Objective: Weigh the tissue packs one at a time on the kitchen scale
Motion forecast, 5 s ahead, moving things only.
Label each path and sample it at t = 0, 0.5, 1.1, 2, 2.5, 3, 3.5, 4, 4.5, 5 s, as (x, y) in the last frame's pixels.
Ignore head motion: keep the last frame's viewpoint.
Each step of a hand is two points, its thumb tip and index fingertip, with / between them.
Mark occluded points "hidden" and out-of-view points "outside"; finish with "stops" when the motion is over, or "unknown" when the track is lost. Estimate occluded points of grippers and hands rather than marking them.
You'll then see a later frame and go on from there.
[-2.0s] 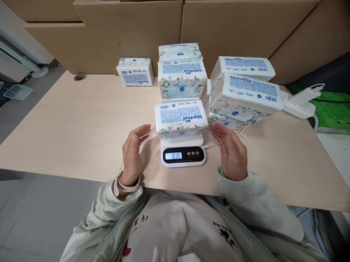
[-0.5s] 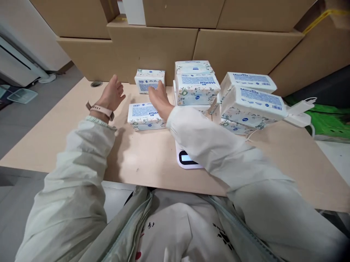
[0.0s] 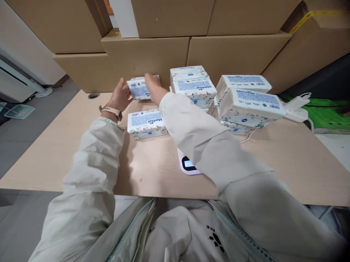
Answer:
white floral tissue pack: (142, 88) (184, 86) (205, 130) (205, 130) (205, 130) (205, 130) (205, 130) (206, 130) (154, 155) (151, 136)
left hand: (124, 75)/(139, 81) (177, 152)/(166, 104) (180, 153)/(172, 133) (165, 146)/(166, 139) (165, 148)/(167, 140) (166, 148)/(167, 141) (167, 148)/(169, 141) (191, 159)/(184, 135) (147, 166)/(124, 144) (155, 152)/(147, 126)

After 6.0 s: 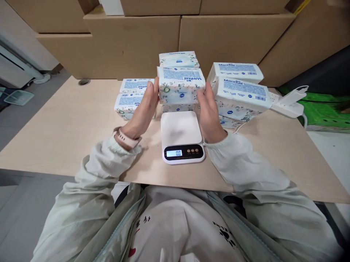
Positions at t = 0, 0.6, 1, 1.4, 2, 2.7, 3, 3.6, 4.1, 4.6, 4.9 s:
white floral tissue pack: (181, 85) (185, 119) (185, 119) (185, 119) (185, 119) (136, 64) (129, 72) stops
white floral tissue pack: (179, 107) (179, 107) (179, 107) (179, 107) (179, 107) (179, 107) (179, 107) (178, 97) (179, 98) (184, 117) (184, 117)
left hand: (151, 79)/(160, 72) (146, 140)/(155, 118) (145, 141)/(155, 120) unknown
right hand: (199, 92)/(206, 77) (213, 141)/(220, 122) (216, 138)/(218, 122) (214, 139)/(213, 123) (214, 139)/(211, 124) (161, 99)/(163, 69) (142, 85)/(142, 66) (189, 97)/(194, 86) (201, 116)/(203, 92) (212, 133)/(212, 117) (213, 133)/(210, 119)

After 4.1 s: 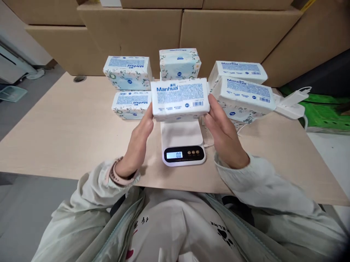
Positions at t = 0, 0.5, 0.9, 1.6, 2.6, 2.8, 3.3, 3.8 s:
white floral tissue pack: (180, 99) (184, 118) (184, 118) (184, 118) (184, 118) (184, 118) (176, 111) (121, 85)
left hand: (155, 119)/(162, 99) (148, 134)/(154, 118) (149, 133)/(156, 119) (149, 133)/(159, 121) (150, 133)/(159, 121) (149, 133)/(159, 121) (153, 133)/(155, 113) (113, 106)/(105, 84)
right hand: (203, 118)/(206, 93) (213, 135)/(213, 118) (214, 136)/(211, 120) (219, 133)/(213, 119) (218, 132)/(210, 120) (219, 132)/(211, 119) (197, 137)/(196, 113) (145, 112)/(143, 86)

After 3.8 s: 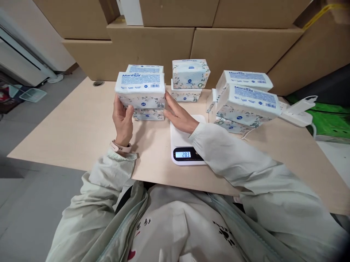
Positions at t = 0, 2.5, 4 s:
right hand: (159, 113)/(158, 91) (222, 134)/(218, 122) (235, 130)/(218, 126)

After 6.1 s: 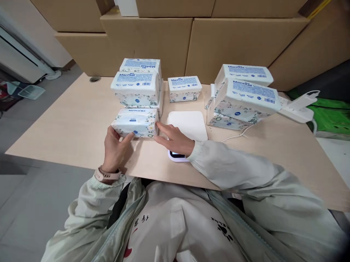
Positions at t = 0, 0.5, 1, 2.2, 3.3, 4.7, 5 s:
white floral tissue pack: (184, 89) (184, 89) (183, 89) (192, 117) (167, 107) (125, 103) (125, 103)
white floral tissue pack: (247, 100) (247, 100) (247, 100) (247, 100) (247, 100) (229, 105) (190, 120)
left hand: (136, 131)/(124, 123) (162, 104)/(162, 92) (170, 77)/(179, 79) (152, 134)/(165, 120) (150, 140)/(143, 112) (195, 118)/(201, 99) (168, 138)/(174, 119)
right hand: (151, 137)/(149, 125) (193, 91)/(198, 82) (196, 80)/(195, 75) (237, 127)/(223, 123) (194, 142)/(197, 108) (256, 126)/(250, 106) (214, 131)/(210, 112)

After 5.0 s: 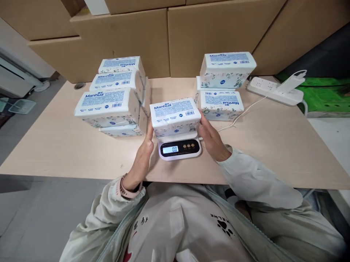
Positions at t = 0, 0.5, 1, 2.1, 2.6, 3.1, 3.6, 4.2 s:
white floral tissue pack: (175, 118) (176, 116) (176, 116) (174, 91) (171, 87) stops
white floral tissue pack: (221, 104) (221, 104) (221, 104) (221, 104) (221, 104) (224, 104) (175, 116) (175, 116)
left hand: (151, 140)/(157, 119) (142, 139)/(152, 126) (143, 136)/(155, 124) (165, 95)/(159, 85) unknown
right hand: (199, 127)/(194, 107) (224, 119)/(211, 110) (224, 120)/(211, 111) (186, 95)/(184, 86) (182, 90)/(181, 76) (247, 100)/(236, 100) (201, 118)/(194, 106) (225, 109)/(218, 107)

